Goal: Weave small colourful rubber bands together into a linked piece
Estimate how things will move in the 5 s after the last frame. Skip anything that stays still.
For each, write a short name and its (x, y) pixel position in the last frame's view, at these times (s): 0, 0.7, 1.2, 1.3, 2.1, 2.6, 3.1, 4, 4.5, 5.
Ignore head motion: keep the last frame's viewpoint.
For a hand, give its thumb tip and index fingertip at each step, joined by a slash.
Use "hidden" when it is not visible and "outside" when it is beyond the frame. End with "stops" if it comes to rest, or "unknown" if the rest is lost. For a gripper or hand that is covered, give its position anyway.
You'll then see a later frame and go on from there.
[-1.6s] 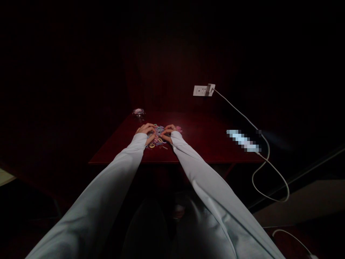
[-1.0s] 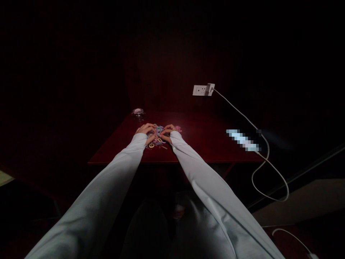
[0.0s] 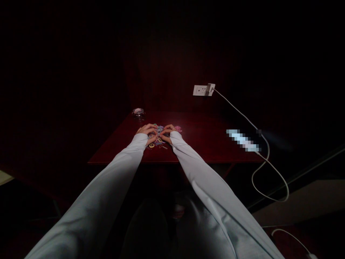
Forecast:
small pink rubber band: (159, 134) (161, 133) (181, 127) (180, 128) hidden hidden hidden hidden hidden hidden
left hand: (156, 136)/(157, 136) (155, 135)/(156, 135) (153, 132)/(154, 133) (153, 132)/(154, 132) (141, 130)/(145, 128) (157, 139)/(159, 132) (146, 124)/(149, 124) (160, 129)/(158, 128) (154, 129)/(152, 128) (151, 143)/(152, 133)
right hand: (154, 135)/(159, 136) (160, 134)/(160, 135) (183, 127)/(182, 129) (181, 128)/(181, 130) (184, 124)/(181, 129) (180, 125)/(178, 130) (175, 127)/(173, 131) (168, 130)/(167, 134) stops

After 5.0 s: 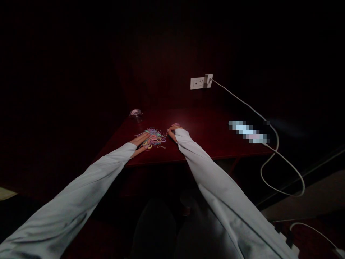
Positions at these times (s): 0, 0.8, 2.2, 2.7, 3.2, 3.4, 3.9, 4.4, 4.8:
left hand: (148, 144)/(150, 134) (141, 132)/(144, 130) (149, 132)/(151, 130) (149, 128)/(149, 129) (150, 126)/(149, 128) (152, 127)/(150, 130) stops
right hand: (167, 129)/(166, 134) (167, 130)/(166, 135) (164, 131)/(163, 130) (161, 133)/(158, 132) (150, 133)/(151, 131) (149, 131)/(151, 133) (151, 130)/(152, 134) stops

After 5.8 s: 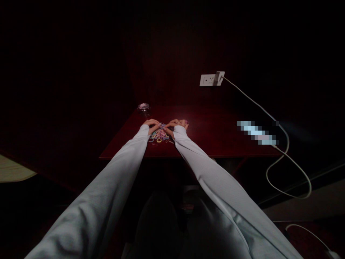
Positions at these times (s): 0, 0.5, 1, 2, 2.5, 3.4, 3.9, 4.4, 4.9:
left hand: (162, 123)/(159, 128) (161, 125)/(160, 128) (162, 123)/(160, 128) (161, 124)/(160, 130) (160, 124)/(159, 129) (157, 122)/(155, 127) (154, 119)/(154, 125) stops
right hand: (161, 125)/(162, 128) (159, 126)/(162, 129) (159, 127)/(162, 129) (162, 126)/(162, 129) (161, 126)/(162, 130) (163, 126)/(164, 130) (165, 126)/(166, 130) (168, 127)/(168, 129) (169, 127)/(168, 130)

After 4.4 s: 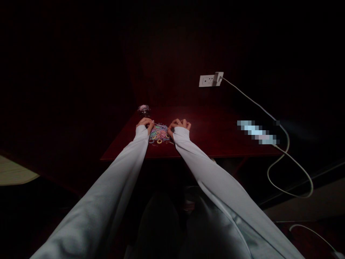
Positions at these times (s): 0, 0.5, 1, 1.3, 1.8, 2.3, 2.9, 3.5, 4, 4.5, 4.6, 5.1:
small pink rubber band: hidden hidden (164, 126) (164, 127) (167, 127) (185, 119) hidden hidden hidden hidden hidden hidden
left hand: (153, 120)/(153, 126) (152, 119)/(153, 126) (160, 126)/(160, 129) (161, 126)/(161, 130) (159, 124)/(160, 127) (158, 124)/(158, 126) (157, 125)/(158, 127) (154, 124)/(156, 125) (147, 122)/(150, 124) unknown
right hand: (168, 128)/(168, 130) (169, 128)/(168, 131) (164, 126)/(164, 130) (164, 126)/(165, 129) (166, 126)/(165, 128) (186, 119)/(185, 121) (189, 122)/(189, 125) (189, 122)/(189, 122) (172, 127)/(168, 126) (158, 136)/(158, 126) (160, 136)/(159, 127) (166, 130)/(164, 129)

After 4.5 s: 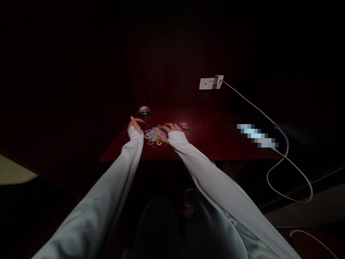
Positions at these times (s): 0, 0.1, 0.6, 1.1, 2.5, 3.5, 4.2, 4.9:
right hand: (158, 138)/(158, 128) (160, 138)/(159, 128) (165, 132)/(164, 130) (167, 127)/(166, 128) (161, 132)/(161, 131) (159, 135)/(159, 135) (157, 136)/(158, 134) (157, 136)/(157, 137)

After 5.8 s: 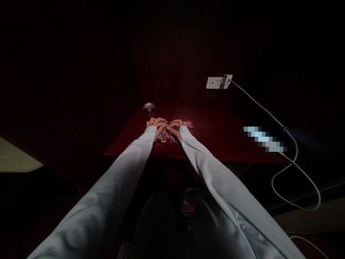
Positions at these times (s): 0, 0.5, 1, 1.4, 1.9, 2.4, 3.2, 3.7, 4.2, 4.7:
small pink rubber band: (167, 124) (169, 124) (167, 124) (168, 125) (170, 125) (172, 126) (189, 123) hidden hidden hidden
left hand: (165, 123)/(168, 127) (164, 122)/(165, 126) (165, 123)/(166, 126) (164, 124)/(165, 126) (162, 123)/(162, 126) (156, 119)/(158, 123) (159, 120)/(160, 123) stops
right hand: (165, 126)/(166, 128) (170, 124)/(169, 126) (165, 127)/(167, 130) (166, 126)/(168, 129) (168, 128)/(168, 129) (172, 127)/(171, 130) (191, 121)/(191, 125) (196, 120)/(195, 124) (166, 131)/(166, 130) (163, 134)/(162, 133)

